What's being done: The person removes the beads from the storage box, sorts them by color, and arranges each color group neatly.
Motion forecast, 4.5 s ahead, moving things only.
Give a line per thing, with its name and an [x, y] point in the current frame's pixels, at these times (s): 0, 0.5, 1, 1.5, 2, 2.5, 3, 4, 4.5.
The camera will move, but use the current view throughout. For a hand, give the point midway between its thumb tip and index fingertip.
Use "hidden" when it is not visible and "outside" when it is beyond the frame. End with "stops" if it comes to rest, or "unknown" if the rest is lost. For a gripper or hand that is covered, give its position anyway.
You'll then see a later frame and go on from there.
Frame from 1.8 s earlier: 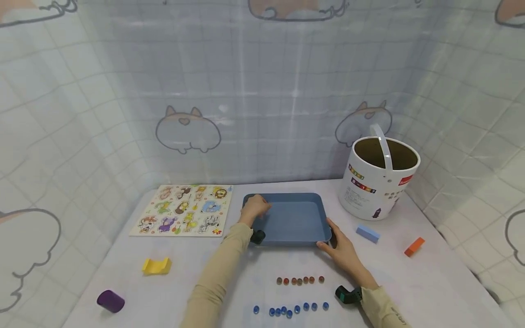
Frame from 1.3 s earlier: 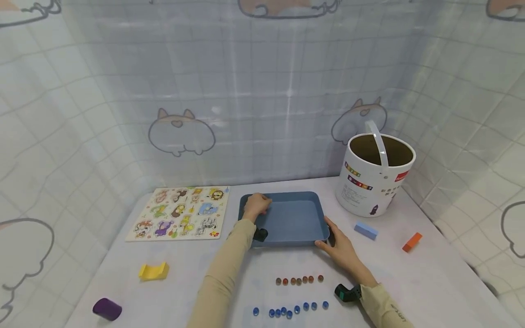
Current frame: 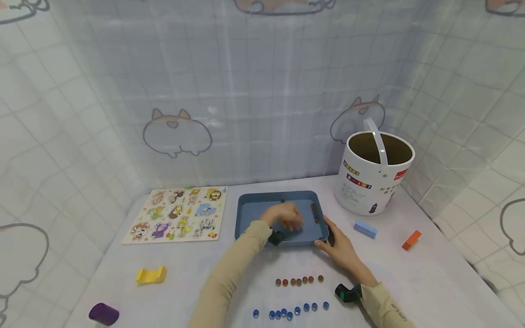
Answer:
blue glass bead: hidden hidden hidden [287, 219] [258, 268] [246, 308] [255, 310] stops
left hand: [296, 223] [312, 242] [309, 235] [282, 223] [250, 273] [238, 315] [246, 318] [273, 241] [312, 235]

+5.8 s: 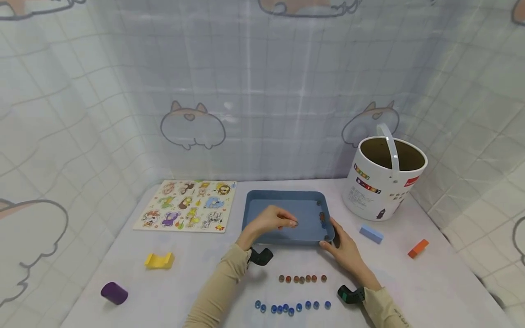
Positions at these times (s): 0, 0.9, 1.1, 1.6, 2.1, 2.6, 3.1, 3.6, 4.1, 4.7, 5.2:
red glass bead: [296, 223] [274, 277] stops
red glass bead: hidden hidden hidden hidden hidden hidden hidden [295, 227] [268, 250] [266, 277] [267, 276]
left hand: [291, 225] [268, 280] [269, 280] [286, 231] [312, 233] [321, 240] [321, 238] [291, 229] [262, 252] [259, 281] [260, 266]

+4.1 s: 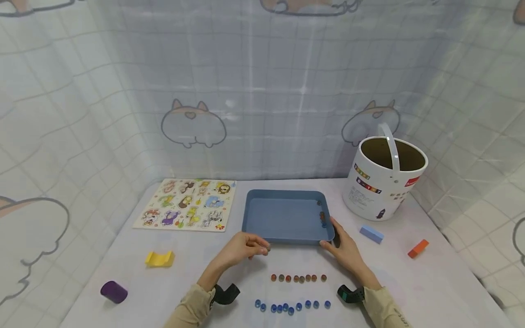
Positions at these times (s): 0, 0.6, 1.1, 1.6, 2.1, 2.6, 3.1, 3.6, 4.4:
red glass bead: [268, 250] [266, 276] stops
blue glass bead: hidden hidden hidden hidden hidden hidden [309, 213] [289, 226] [249, 292]
left hand: [262, 251] [259, 280] [260, 266] [287, 211] [314, 223] [320, 227] [305, 214] [281, 228] [243, 293]

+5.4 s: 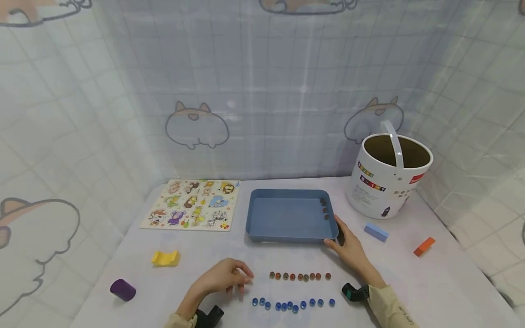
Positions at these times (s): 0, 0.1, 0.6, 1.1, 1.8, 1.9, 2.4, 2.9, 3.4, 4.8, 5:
red glass bead: hidden hidden hidden hidden hidden hidden [307, 204] [280, 230] [262, 270] [261, 274] [261, 274]
left hand: [246, 282] [251, 266] [296, 221] [315, 211] [322, 217] [322, 217] [301, 205] [273, 232] [256, 272] [305, 194] [306, 194]

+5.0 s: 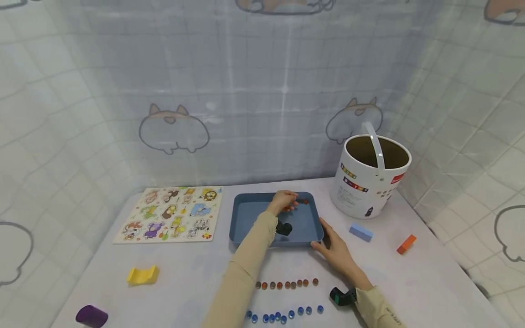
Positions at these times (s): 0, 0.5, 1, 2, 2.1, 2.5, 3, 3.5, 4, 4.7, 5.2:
red glass bead: hidden [300, 205] [290, 198] [237, 283] [241, 285] [245, 288] stops
red glass bead: hidden hidden [303, 202] [303, 202] [303, 202] [303, 202] [303, 202] [303, 202] [303, 202] [307, 208] [279, 200]
left hand: [291, 198] [294, 207] [284, 199] [231, 287] [233, 290] [238, 292] [241, 270] [286, 204] [297, 201] [300, 208] [273, 202]

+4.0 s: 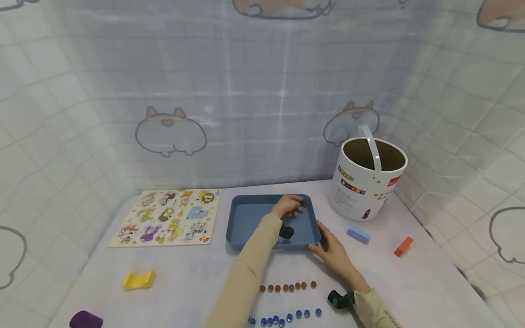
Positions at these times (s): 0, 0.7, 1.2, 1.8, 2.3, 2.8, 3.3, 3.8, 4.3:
red glass bead: [302, 204] [305, 210] [277, 202] [237, 273] [237, 288] stops
left hand: [295, 203] [297, 210] [270, 205] [230, 274] [229, 292] [254, 242] [291, 203] [302, 212] [299, 210]

